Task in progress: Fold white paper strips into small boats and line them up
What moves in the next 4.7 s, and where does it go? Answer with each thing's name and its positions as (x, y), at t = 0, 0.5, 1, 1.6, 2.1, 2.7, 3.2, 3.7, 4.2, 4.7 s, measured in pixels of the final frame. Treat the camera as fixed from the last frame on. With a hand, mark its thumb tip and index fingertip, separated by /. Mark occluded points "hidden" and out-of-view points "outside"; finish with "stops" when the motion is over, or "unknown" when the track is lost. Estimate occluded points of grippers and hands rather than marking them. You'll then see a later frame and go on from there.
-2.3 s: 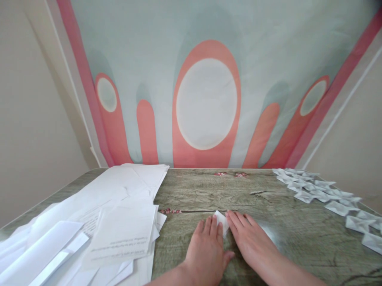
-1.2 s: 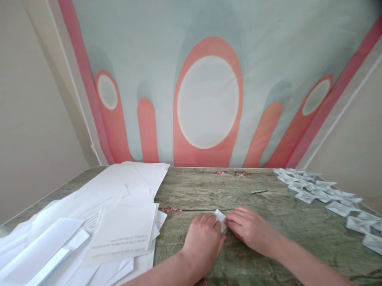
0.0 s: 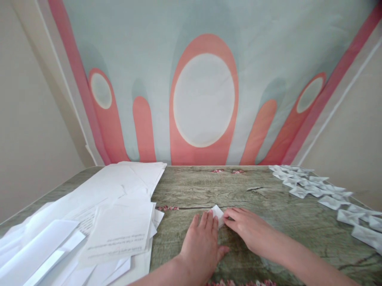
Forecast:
left hand: (230, 248)/(219, 221) (230, 250)/(221, 221) (230, 250)/(221, 221) (230, 250)/(221, 220) (229, 252)/(221, 222) (229, 254)/(223, 224) (227, 256)/(222, 225) (222, 253)/(218, 225) (221, 249)/(214, 219) (217, 235)/(209, 220)
right hand: (233, 225)/(224, 227) (228, 217)/(216, 211) (230, 214)/(216, 208) (225, 213)/(218, 204) (226, 212)/(222, 199) (226, 213)/(222, 199) (225, 215)/(222, 199) (226, 212)/(222, 199) stops

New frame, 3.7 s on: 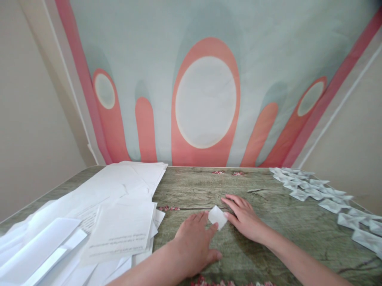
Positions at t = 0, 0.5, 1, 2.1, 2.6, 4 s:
left hand: (222, 253)/(218, 226) (222, 249)/(214, 219) (218, 236)/(210, 220) (214, 219)/(209, 220) (210, 215)/(209, 216) (220, 228)/(219, 215)
right hand: (227, 213)/(222, 200) (227, 213)/(222, 200) (227, 213)/(222, 200) (226, 217)/(223, 220) (226, 213)/(225, 219) (225, 209)/(228, 216)

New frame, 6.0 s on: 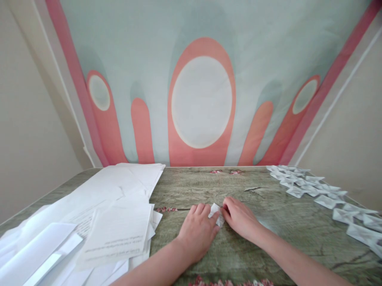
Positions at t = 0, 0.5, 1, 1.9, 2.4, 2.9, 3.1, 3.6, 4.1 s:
left hand: (220, 227)/(219, 214) (215, 224)/(216, 210) (216, 223)/(216, 211) (216, 224)/(214, 212) (215, 224)/(214, 210) (212, 226)/(207, 215) (210, 223)/(205, 217) (210, 223)/(205, 221) (205, 216)/(204, 220)
right hand: (224, 209)/(225, 211) (228, 210)/(218, 209) (226, 213)/(217, 211) (232, 214)/(225, 215) (224, 215)/(216, 213) (226, 215)/(217, 213) (225, 214)/(217, 213) (229, 213)/(221, 214) (225, 211)/(222, 209)

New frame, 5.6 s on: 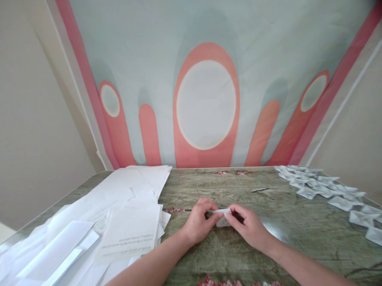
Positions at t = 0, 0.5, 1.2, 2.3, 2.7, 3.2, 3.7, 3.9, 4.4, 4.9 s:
small folded white paper: (223, 217) (226, 208) (223, 216) (221, 213) (221, 212) stops
left hand: (221, 214)/(220, 217) (222, 211)/(220, 213) (214, 220)/(219, 218) (216, 215)/(216, 218) (215, 214)/(213, 216) (216, 214)/(215, 212) (219, 224)/(222, 222) (218, 224)/(221, 221) (217, 226)/(221, 220) (217, 228)/(221, 221)
right hand: (227, 215)/(230, 221) (228, 215)/(231, 218) (232, 217)/(231, 223) (228, 212)/(231, 218) (227, 211)/(234, 216) (227, 211)/(234, 216) (227, 211)/(233, 216) (227, 210)/(233, 215) (233, 213)/(227, 213) (229, 217)/(223, 219)

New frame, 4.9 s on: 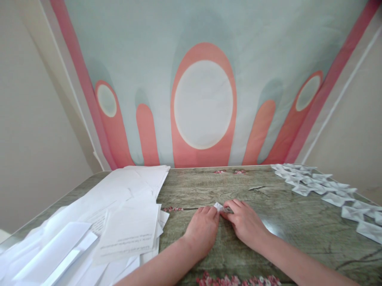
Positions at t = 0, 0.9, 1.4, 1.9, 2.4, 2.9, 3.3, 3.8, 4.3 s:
left hand: (214, 225)/(219, 219) (213, 225)/(219, 217) (212, 222)/(219, 215) (209, 221)/(211, 219) (212, 219)/(214, 215) (216, 217)/(219, 212) (218, 218)/(221, 212) (217, 214)/(221, 214) (215, 211)/(219, 217)
right hand: (226, 215)/(221, 217) (234, 213)/(225, 210) (227, 216)/(219, 214) (228, 215)/(219, 214) (229, 216)/(218, 212) (225, 218)/(216, 212) (225, 214)/(218, 210) (226, 214)/(219, 214) (226, 211)/(223, 209)

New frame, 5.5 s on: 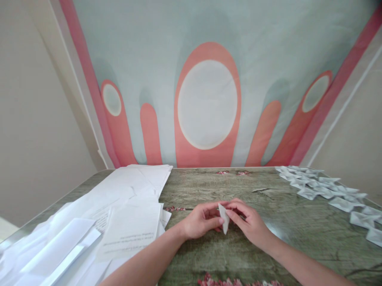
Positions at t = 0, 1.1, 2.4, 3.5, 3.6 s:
left hand: (225, 222)/(229, 205) (224, 218)/(226, 203) (216, 217)/(222, 215) (219, 226)/(222, 219) (219, 228)/(222, 219)
right hand: (228, 212)/(226, 214) (228, 217)/(223, 208) (232, 217)/(222, 215) (234, 223)/(225, 222) (233, 223)/(225, 221)

